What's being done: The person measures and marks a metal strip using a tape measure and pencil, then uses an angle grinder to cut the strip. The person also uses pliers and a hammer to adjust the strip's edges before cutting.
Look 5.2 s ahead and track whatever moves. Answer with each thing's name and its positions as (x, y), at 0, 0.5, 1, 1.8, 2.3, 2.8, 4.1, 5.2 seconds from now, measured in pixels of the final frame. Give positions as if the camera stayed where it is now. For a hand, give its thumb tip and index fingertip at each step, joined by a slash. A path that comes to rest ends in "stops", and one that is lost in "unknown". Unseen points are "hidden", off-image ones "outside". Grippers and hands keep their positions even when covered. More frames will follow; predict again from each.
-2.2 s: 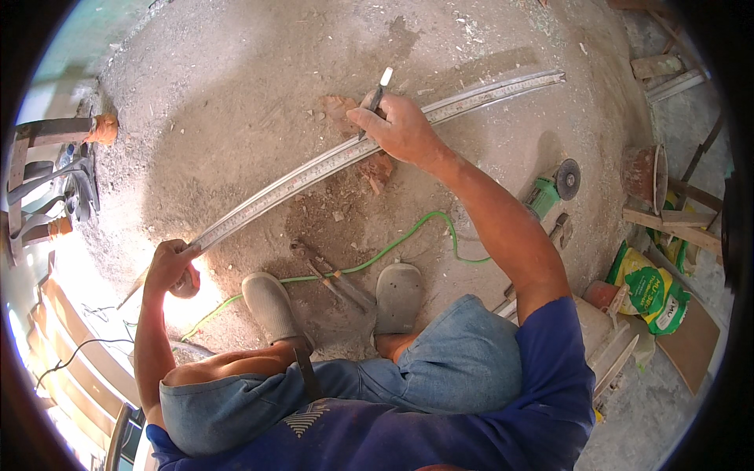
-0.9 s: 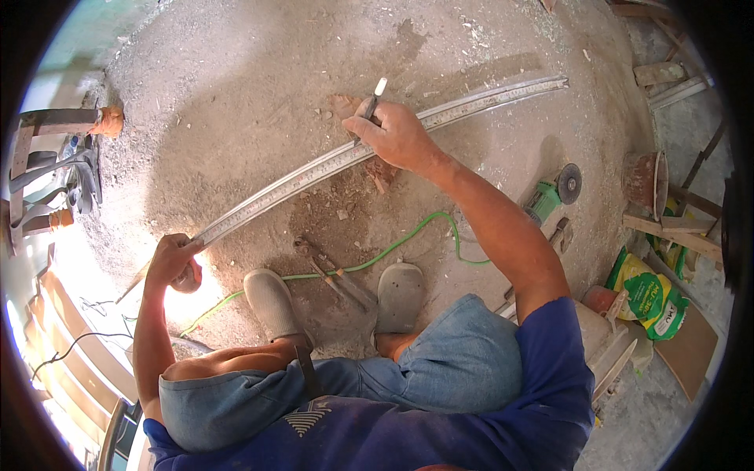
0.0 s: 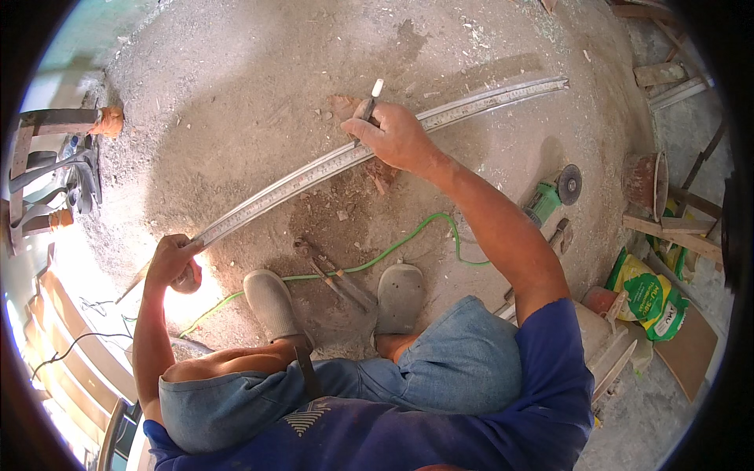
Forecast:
orange and grey tape measure: (187, 277) (187, 277) (187, 278) (188, 277) (195, 290) (252, 297) (261, 284) (281, 269)
black pencil with white end: (369, 110) (368, 109) (369, 110) (373, 108) (497, 73) (521, 220) (405, 240) (428, 286)
left hand: (200, 243)/(192, 258) (199, 242)/(192, 258) (199, 242)/(193, 257) (200, 242)/(194, 257) (209, 260)/(206, 265) (271, 262)/(263, 270) (284, 257)/(269, 258) (297, 246)/(291, 222)
right hand: (346, 127)/(361, 131) (346, 126)/(363, 132) (346, 126)/(360, 131) (349, 121)/(360, 128) (465, 55)/(448, 70) (494, 190)/(480, 204) (396, 235)/(398, 251) (530, 199)/(540, 199)

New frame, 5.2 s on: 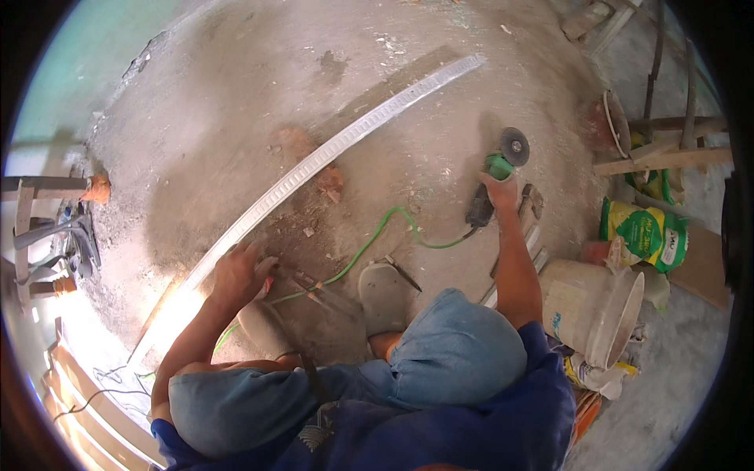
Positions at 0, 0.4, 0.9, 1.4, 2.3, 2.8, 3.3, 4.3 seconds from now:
long silver metal strip: (280, 191) (280, 191) (280, 191) (280, 191) (280, 191) (265, 197) (271, 193) (273, 198)
green angle grinder: (497, 174) (447, 161) (350, 164) (369, 168) (366, 174) (435, 154) (420, 158) (409, 164)
left hand: (273, 263)/(264, 244) (335, 256)/(328, 212) (370, 256)/(323, 162) (356, 288)/(376, 222) (355, 276)/(383, 230) (230, 255)/(215, 223) (251, 230)/(241, 200) (254, 232)/(244, 203)
right hand: (482, 172)/(494, 170) (437, 170)/(446, 149) (372, 144)/(334, 150) (378, 151)/(350, 157) (377, 156)/(352, 162) (427, 157)/(425, 146) (415, 170)/(420, 148) (410, 179)/(417, 153)

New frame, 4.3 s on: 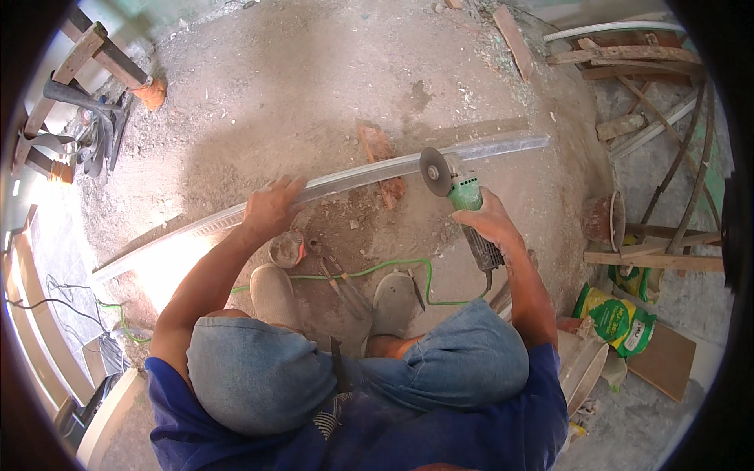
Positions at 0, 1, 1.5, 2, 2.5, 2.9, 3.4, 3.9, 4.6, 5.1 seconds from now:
green angle grinder: (467, 203) (466, 199) (466, 194) (463, 188) (463, 187) (462, 189) (460, 189) (470, 191) (457, 194) (456, 193)
left hand: (301, 209)/(303, 179) (302, 208)/(303, 181) (301, 208)/(304, 180) (300, 209)/(303, 181) (302, 209)/(304, 181) (301, 209)/(303, 183) (302, 209)/(304, 182) (279, 204)/(289, 188) (279, 199)/(292, 183) (281, 200)/(292, 183)

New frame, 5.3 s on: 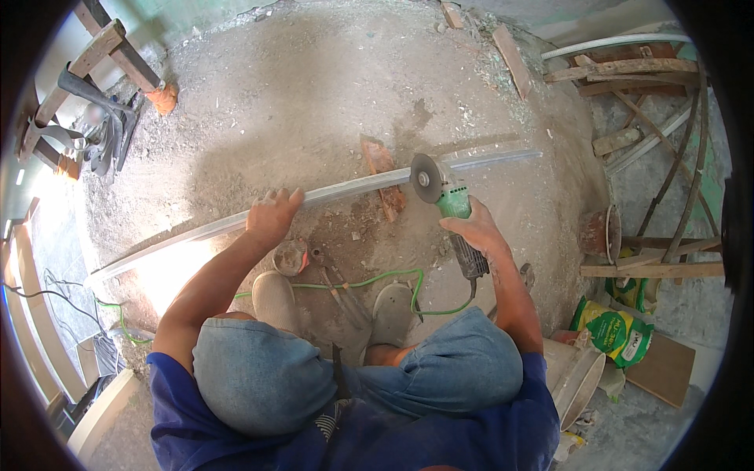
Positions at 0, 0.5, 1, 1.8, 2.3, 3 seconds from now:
left hand: (286, 211)/(297, 194) (286, 212)/(298, 193) (285, 212)/(298, 193) (296, 217)/(300, 195) (307, 213)/(303, 186) (307, 211)/(303, 188)

